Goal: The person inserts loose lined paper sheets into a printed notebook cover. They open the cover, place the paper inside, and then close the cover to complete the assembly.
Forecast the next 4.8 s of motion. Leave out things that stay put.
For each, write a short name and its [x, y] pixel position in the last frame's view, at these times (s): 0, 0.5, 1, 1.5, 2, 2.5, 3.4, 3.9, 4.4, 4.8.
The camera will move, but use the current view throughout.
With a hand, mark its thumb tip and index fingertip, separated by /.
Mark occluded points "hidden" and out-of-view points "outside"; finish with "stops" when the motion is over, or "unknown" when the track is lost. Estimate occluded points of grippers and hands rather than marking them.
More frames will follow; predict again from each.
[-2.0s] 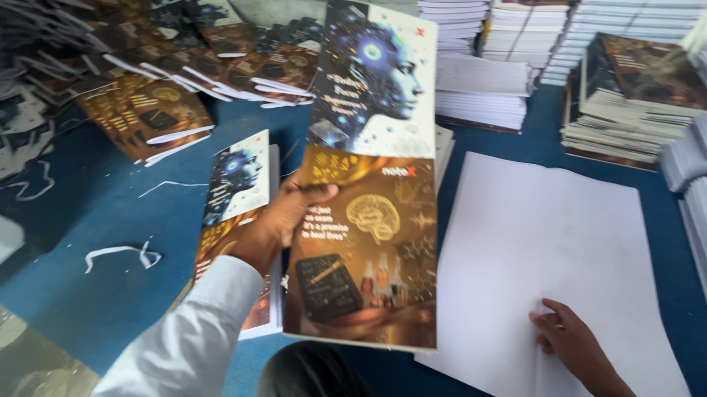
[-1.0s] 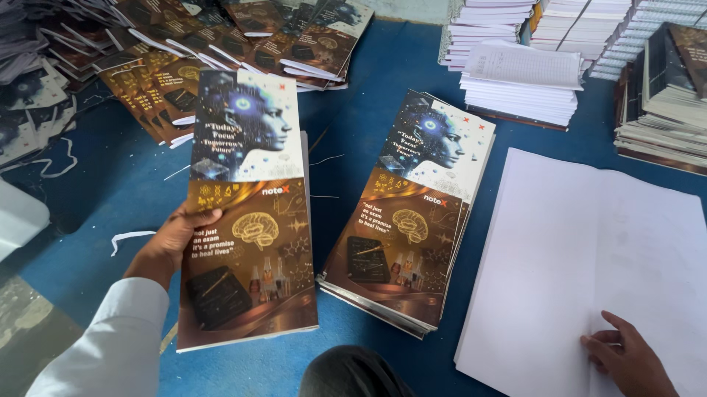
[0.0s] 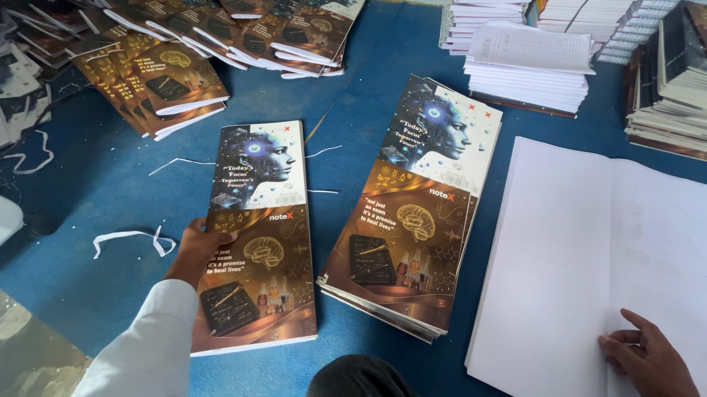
assembled notebook with printed cover: [257, 223] [258, 222] [263, 220] [271, 208] stops
left hand: [235, 235]/[217, 222] [235, 237]/[206, 219] [240, 238]/[223, 221] [352, 182]/[346, 151] [533, 276]/[529, 258] [580, 379]/[579, 345] outside outside outside outside
right hand: [604, 339]/[633, 318] [602, 341]/[631, 320] [603, 340]/[627, 319] [598, 343]/[617, 317] [598, 348]/[615, 320] [605, 353]/[615, 327] [670, 365]/[693, 348] outside outside outside

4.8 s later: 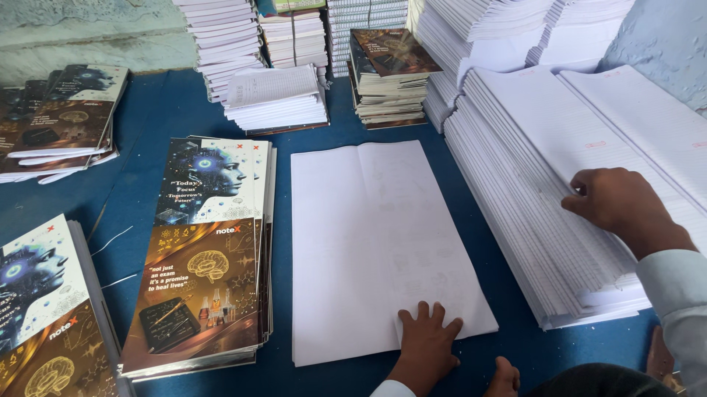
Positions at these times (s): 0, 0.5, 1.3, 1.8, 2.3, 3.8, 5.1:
folded bundle of lined paper: [571, 157] [569, 162] [564, 165] [568, 165] [462, 180] [427, 229] [424, 231]
left hand: [457, 368]/[459, 322] [456, 369]/[460, 323] [457, 368]/[462, 321] [457, 363]/[465, 322] [461, 361]/[466, 318] [499, 372]/[465, 355] [348, 330]/[310, 307]
right hand: [570, 206]/[585, 191] [569, 190]/[597, 191] [591, 171]/[607, 186] [597, 167]/[596, 168] [484, 191]/[496, 179] [451, 233]/[455, 228] [448, 238]/[452, 237]

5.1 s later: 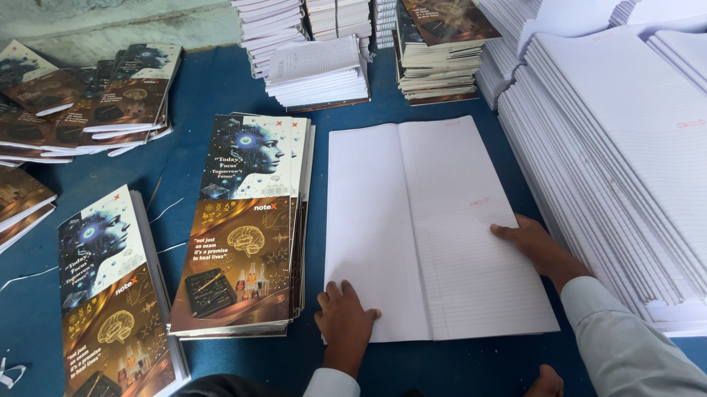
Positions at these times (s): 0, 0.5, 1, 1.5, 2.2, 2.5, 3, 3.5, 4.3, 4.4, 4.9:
folded bundle of lined paper: [465, 218] [467, 218] [464, 219] [463, 220] [463, 218] [463, 217] [464, 218] [488, 215] [461, 221] [461, 219] [452, 221]
white index sheet: [384, 226] [384, 226] [384, 226] [383, 228] [384, 227] [383, 226] [389, 225] [440, 201] [456, 218] [454, 217] [450, 220]
left hand: [379, 314]/[342, 288] [380, 316]/[330, 289] [378, 315]/[342, 291] [378, 312]/[339, 280] [354, 280]/[326, 281] [361, 277]/[359, 254] [371, 273]/[371, 237] [473, 264]/[480, 237] [522, 288]/[521, 279] [494, 255]/[491, 253] [389, 221]/[403, 231]
right hand: [492, 227]/[496, 226] [492, 227]/[500, 224] [490, 230]/[497, 229] [489, 232]/[497, 230] [491, 230]/[495, 226] [489, 227]/[494, 223] [490, 225]/[496, 223] [489, 225]/[488, 224] [486, 227]/[484, 227] [486, 226]/[483, 225] [477, 231]/[477, 231]

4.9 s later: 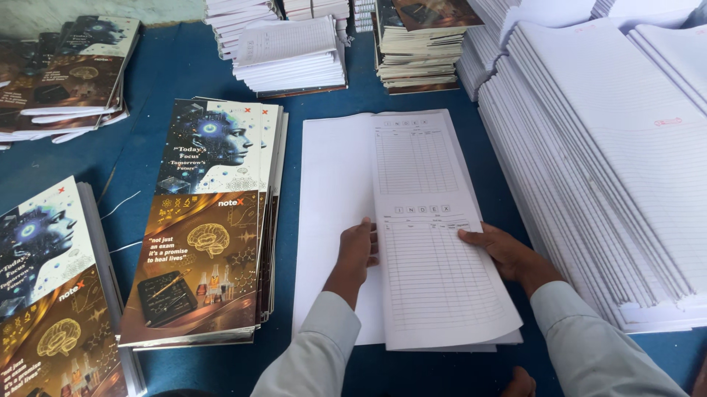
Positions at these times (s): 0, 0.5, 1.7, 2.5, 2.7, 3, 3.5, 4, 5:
folded bundle of lined paper: [433, 221] [415, 221] [403, 218] [428, 165] [428, 169] [427, 157] [425, 167] [427, 163] [365, 129]
white index sheet: [431, 218] [415, 222] [401, 216] [427, 165] [426, 168] [423, 156] [421, 166] [424, 162] [364, 130]
left hand: [367, 219]/[383, 230] [371, 231]/[375, 234] [351, 202]/[358, 203] [375, 159]/[388, 148] [380, 165]/[387, 144] [384, 176]/[383, 142] [379, 200]/[378, 168] [386, 194]/[381, 168] [320, 137]/[316, 114]
right hand: [459, 232]/[458, 230] [452, 221]/[443, 238] [433, 221]/[431, 221] [460, 188]/[455, 183] [461, 191]/[456, 183] [456, 197]/[453, 180] [456, 207]/[446, 186] [455, 202]/[450, 184] [427, 230]/[426, 218]

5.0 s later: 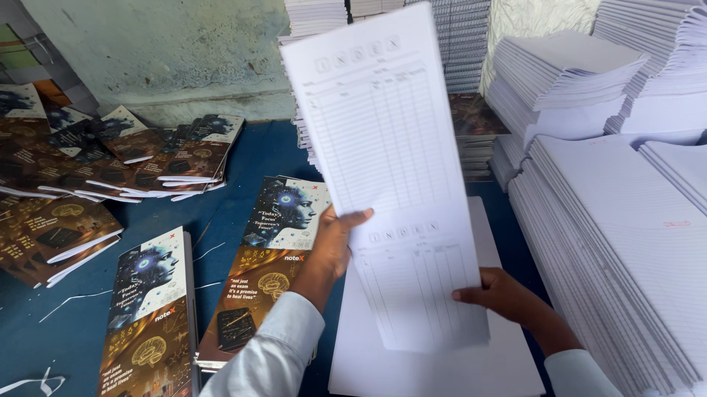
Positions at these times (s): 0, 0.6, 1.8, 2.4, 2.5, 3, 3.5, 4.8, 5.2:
folded bundle of lined paper: [403, 210] [418, 231] [456, 249] [466, 257] [468, 257] [467, 259] [450, 279] [450, 308] [451, 307]
white index sheet: [403, 210] [418, 231] [456, 249] [466, 257] [468, 257] [467, 259] [450, 279] [450, 308] [451, 307]
left hand: [371, 214]/[369, 197] [385, 224]/[386, 206] [372, 278]/[393, 296] outside/[414, 371] outside/[417, 369] outside/[417, 360] [379, 319]/[392, 330] [409, 348]/[407, 357] [326, 292]/[301, 273]
right hand: [452, 296]/[453, 287] [457, 265]/[452, 270] [483, 251]/[481, 240] [493, 253]/[493, 244] [497, 254]/[499, 246] [495, 258]/[494, 250] [477, 274]/[474, 267] [472, 309]/[476, 305] [471, 310]/[476, 306]

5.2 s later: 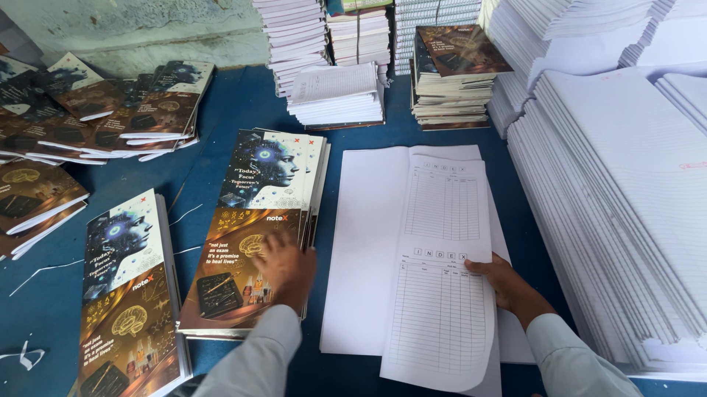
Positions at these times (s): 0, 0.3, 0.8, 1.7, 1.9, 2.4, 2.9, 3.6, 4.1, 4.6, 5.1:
folded bundle of lined paper: [444, 260] [443, 261] [443, 263] [450, 263] [448, 263] [458, 253] [475, 221] [458, 256] [489, 244] [488, 228] hidden
white index sheet: [444, 260] [443, 261] [443, 263] [450, 263] [448, 263] [458, 253] [475, 221] [458, 256] [489, 222] [486, 208] hidden
printed notebook cover: [253, 221] [256, 222] [315, 217] [378, 238] [367, 238] [369, 236] [372, 240] [397, 237] [427, 241] [425, 229] [425, 226]
left hand: [314, 252]/[285, 234] [306, 276]/[268, 242] [349, 258]/[343, 264] [419, 273]/[408, 268] [406, 282]/[400, 285] [387, 272]/[386, 271] [399, 266]/[392, 273] [423, 270]/[416, 271] [384, 250]/[367, 245] [373, 248]/[388, 250] [371, 247]/[391, 254]
right hand: [466, 262]/[470, 258] [465, 263]/[468, 259] [465, 262]/[470, 258] [466, 261]/[471, 256] [466, 260]/[472, 256] [480, 246]/[484, 236] [504, 216]/[506, 206] [470, 245]/[472, 235] [472, 242]/[472, 231] [471, 237]/[464, 223] [468, 242]/[460, 227]

